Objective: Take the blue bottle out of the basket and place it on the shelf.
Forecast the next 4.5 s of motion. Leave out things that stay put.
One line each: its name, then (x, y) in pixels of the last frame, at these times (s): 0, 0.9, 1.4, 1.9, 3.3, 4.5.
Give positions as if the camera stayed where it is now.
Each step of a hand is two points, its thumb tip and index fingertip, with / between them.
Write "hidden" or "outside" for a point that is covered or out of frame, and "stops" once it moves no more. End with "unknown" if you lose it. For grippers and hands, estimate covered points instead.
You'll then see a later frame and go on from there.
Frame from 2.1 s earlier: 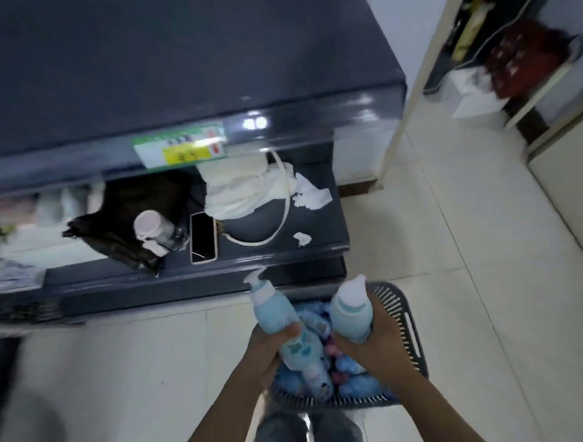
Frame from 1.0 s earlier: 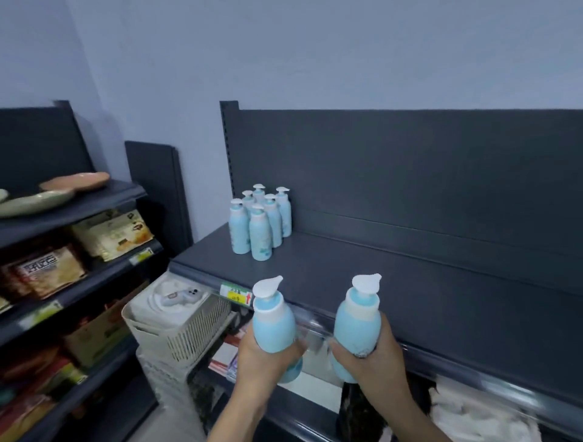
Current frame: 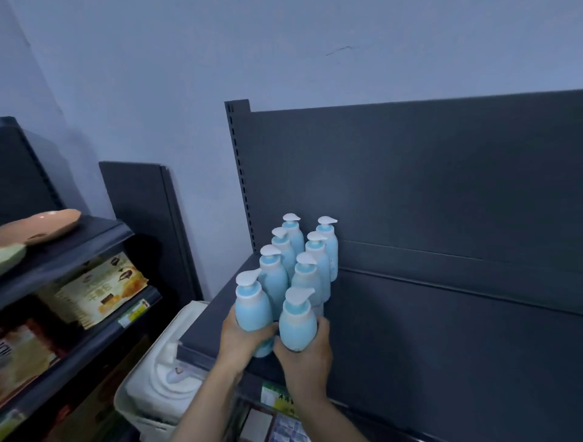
left hand: (282, 328)/(264, 309) (272, 274)/(253, 245) outside unknown
right hand: (272, 340)/(303, 320) (349, 295)/(382, 262) outside unknown

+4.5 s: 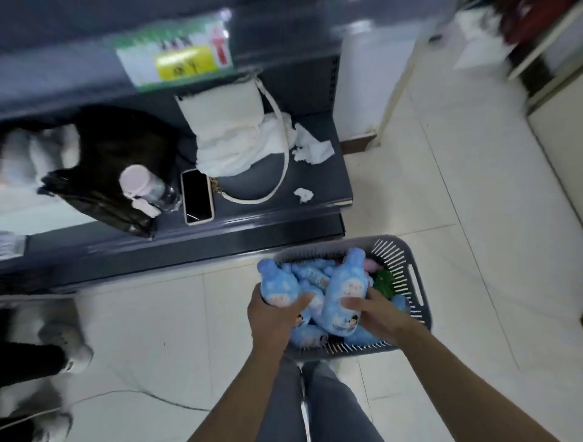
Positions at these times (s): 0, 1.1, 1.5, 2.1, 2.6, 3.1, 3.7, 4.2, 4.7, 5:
small blue capped bottle: (282, 292) outside outside outside outside outside stops
small blue capped bottle: (344, 293) outside outside outside outside outside stops
left hand: (311, 295)/(285, 286) outside outside outside outside unknown
right hand: (333, 315)/(329, 294) outside outside outside outside outside unknown

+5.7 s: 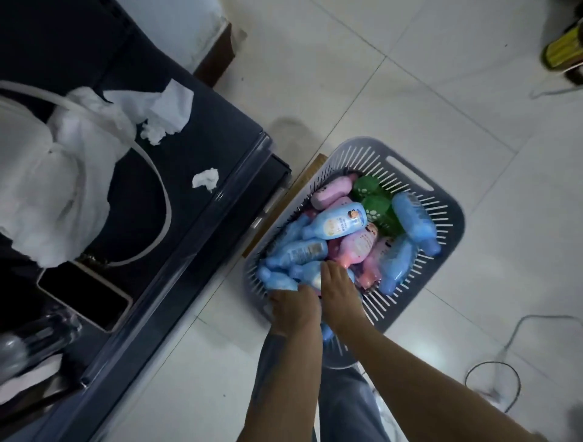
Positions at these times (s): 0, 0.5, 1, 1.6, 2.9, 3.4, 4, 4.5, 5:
small blue capped bottle: (279, 282) (280, 277) (294, 272) (121, 428) hidden hidden hidden hidden hidden
small blue capped bottle: (312, 272) (315, 273) (323, 263) (295, 377) hidden hidden hidden hidden hidden

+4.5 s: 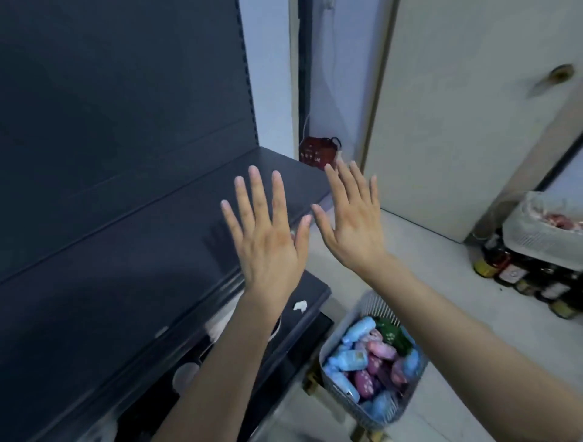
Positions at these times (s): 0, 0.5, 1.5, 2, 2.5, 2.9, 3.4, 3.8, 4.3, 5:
small blue capped bottle: (348, 360) hidden hidden (350, 369) (360, 341) (340, 305) (168, 371) outside outside outside
small blue capped bottle: hidden hidden hidden (409, 345) (395, 314) (389, 258) (240, 270) outside outside outside
left hand: (305, 210)/(271, 172) (392, 271)/(369, 253) unknown
right hand: (316, 201)/(330, 165) (402, 269)/(403, 254) unknown

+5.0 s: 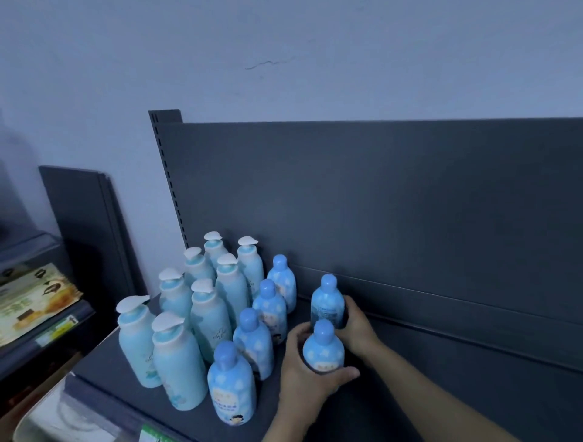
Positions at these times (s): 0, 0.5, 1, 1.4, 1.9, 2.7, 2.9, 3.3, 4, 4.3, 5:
small blue capped bottle: (323, 351) (311, 321) (308, 314) stops
small blue capped bottle: (327, 302) (320, 290) (317, 285) stops
left hand: (359, 382)/(320, 331) (335, 333)/(308, 319) (338, 324)/(292, 299) (393, 280)/(364, 224) outside unknown
right hand: (314, 325)/(324, 307) (313, 321)/(318, 299) (326, 320)/(338, 296) (421, 278)/(453, 226) unknown

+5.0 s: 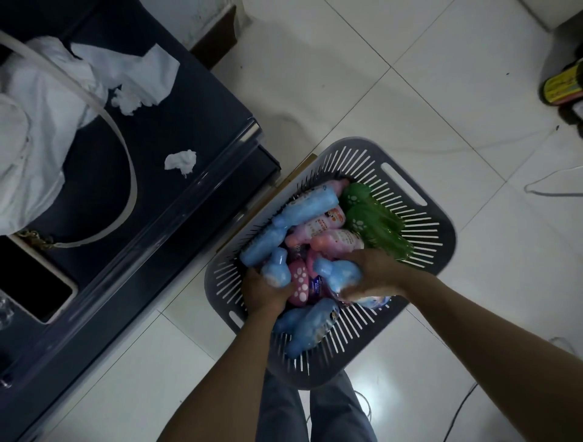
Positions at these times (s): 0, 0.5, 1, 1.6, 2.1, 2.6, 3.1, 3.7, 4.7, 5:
small blue capped bottle: (276, 271) (265, 301) hidden hidden hidden hidden hidden hidden hidden hidden
small blue capped bottle: (346, 278) (362, 307) hidden hidden hidden hidden hidden hidden hidden hidden
left hand: (299, 282)/(266, 275) (324, 305)/(281, 292) unknown
right hand: (337, 298)/(331, 265) (343, 345)/(329, 283) unknown

